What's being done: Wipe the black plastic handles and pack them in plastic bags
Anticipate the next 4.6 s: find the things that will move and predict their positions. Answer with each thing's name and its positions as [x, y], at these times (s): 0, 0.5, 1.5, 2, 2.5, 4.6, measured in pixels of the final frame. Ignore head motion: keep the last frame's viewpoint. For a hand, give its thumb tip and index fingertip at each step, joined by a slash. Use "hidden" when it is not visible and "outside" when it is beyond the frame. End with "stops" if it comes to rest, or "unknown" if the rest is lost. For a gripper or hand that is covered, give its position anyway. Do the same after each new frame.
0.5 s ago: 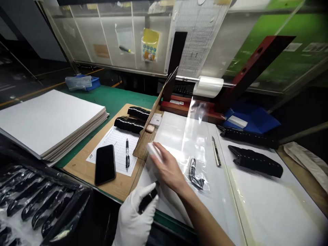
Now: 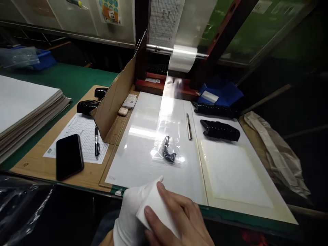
white sponge pad: [155, 208] [157, 197] [157, 186] [153, 194] [153, 181] hidden
black plastic handle: [124, 200] [139, 215] [140, 208] [137, 213] [136, 201] [135, 186]
left hand: [162, 189]/[162, 185] [147, 201]/[147, 195] [143, 211]/[146, 194] [142, 210]/[144, 193] [124, 186]/[141, 181] [128, 175]/[141, 184]
right hand: [162, 206]/[151, 193] [157, 210]/[150, 194] [156, 203]/[147, 193] [158, 200]/[147, 188] [152, 197]/[139, 186] unknown

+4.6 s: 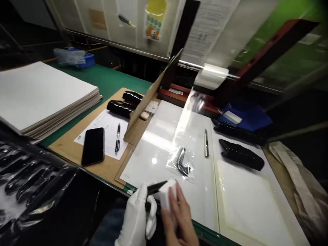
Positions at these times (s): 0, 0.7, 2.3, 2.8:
white sponge pad: hidden [172, 195] [150, 206] [152, 195]
black plastic handle: [154, 189] [157, 210] hidden [144, 216]
left hand: [150, 177]/[159, 190] [164, 204]/[162, 198] unknown

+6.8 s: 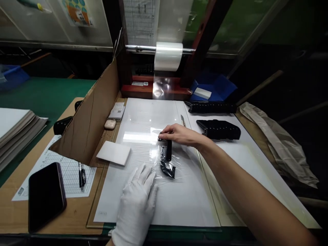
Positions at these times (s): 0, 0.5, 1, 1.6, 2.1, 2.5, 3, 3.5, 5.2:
black plastic handle: [165, 165] [165, 165] [167, 204] [164, 204] [164, 204] [164, 204] [164, 204] [165, 205] hidden
black plastic handle: [168, 146] [168, 144] [169, 174] [168, 172] [168, 172] [168, 172] [168, 172] [168, 173] hidden
silver utility knife: [183, 123] [183, 123] [183, 123] [194, 140] [169, 123] [192, 128] [183, 137] [185, 142] hidden
clear plastic film piece: [163, 157] [166, 152] [165, 182] [165, 178] [165, 178] [165, 178] [164, 175] [163, 184] hidden
left hand: [155, 181]/[156, 169] [154, 171]/[153, 176] [167, 199]/[169, 189] [171, 173]/[170, 145] [155, 127]/[154, 120] [156, 129]/[155, 121] [166, 142]/[165, 133] [164, 219]/[159, 232] unknown
right hand: [157, 136]/[159, 138] [182, 182]/[181, 183] [183, 154]/[180, 151] [185, 131]/[187, 130] [163, 126]/[159, 127] [191, 131]/[183, 131] [185, 146]/[182, 147] [197, 211]/[188, 219] unknown

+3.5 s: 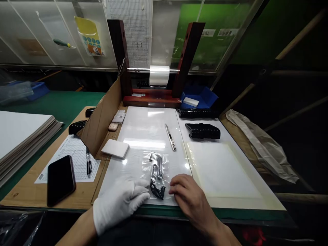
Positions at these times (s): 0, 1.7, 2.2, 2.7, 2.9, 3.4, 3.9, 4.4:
black plastic handle: [155, 187] hidden outside outside outside outside outside hidden
black plastic handle: [159, 164] hidden hidden outside outside outside outside hidden
clear plastic film piece: [156, 175] hidden outside outside outside outside outside hidden
large white divider sheet: [19, 130] [19, 130] [19, 130] [19, 130] [19, 130] [8, 136] outside outside

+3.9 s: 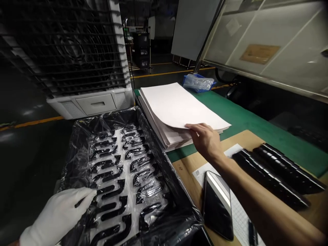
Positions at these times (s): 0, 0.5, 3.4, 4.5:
large white divider sheet: [179, 107] [158, 159] hidden [146, 186]
right hand: [190, 128]/[184, 127] [174, 229]/[158, 227] unknown

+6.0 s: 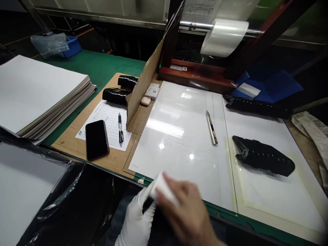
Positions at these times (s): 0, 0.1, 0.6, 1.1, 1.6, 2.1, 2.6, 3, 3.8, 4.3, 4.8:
white sponge pad: [163, 189] [168, 180] [166, 183] [163, 186] [178, 168] [158, 185] [163, 183] [190, 171] [175, 196] [180, 174] [178, 174]
black plastic handle: [148, 204] [152, 196] [151, 198] [148, 201] [154, 190] [149, 200] [154, 198] [162, 182] [166, 191] [162, 188] [159, 191]
left hand: [157, 198]/[157, 185] [156, 198]/[158, 182] [156, 196]/[158, 180] [155, 195]/[158, 180] [156, 192]/[157, 179] [145, 170]/[154, 168] [152, 172]/[156, 168] [157, 173]/[161, 171] [168, 181]/[170, 177] [162, 177]/[168, 196] [160, 182]/[165, 199]
right hand: [166, 200]/[156, 192] [169, 195]/[159, 186] [169, 190]/[161, 182] [169, 192]/[161, 183] [176, 180]/[168, 169] [173, 189]/[156, 180] [177, 191]/[165, 173] [187, 185]/[184, 167] [188, 202]/[175, 185] [181, 189]/[174, 172] [181, 187]/[169, 173]

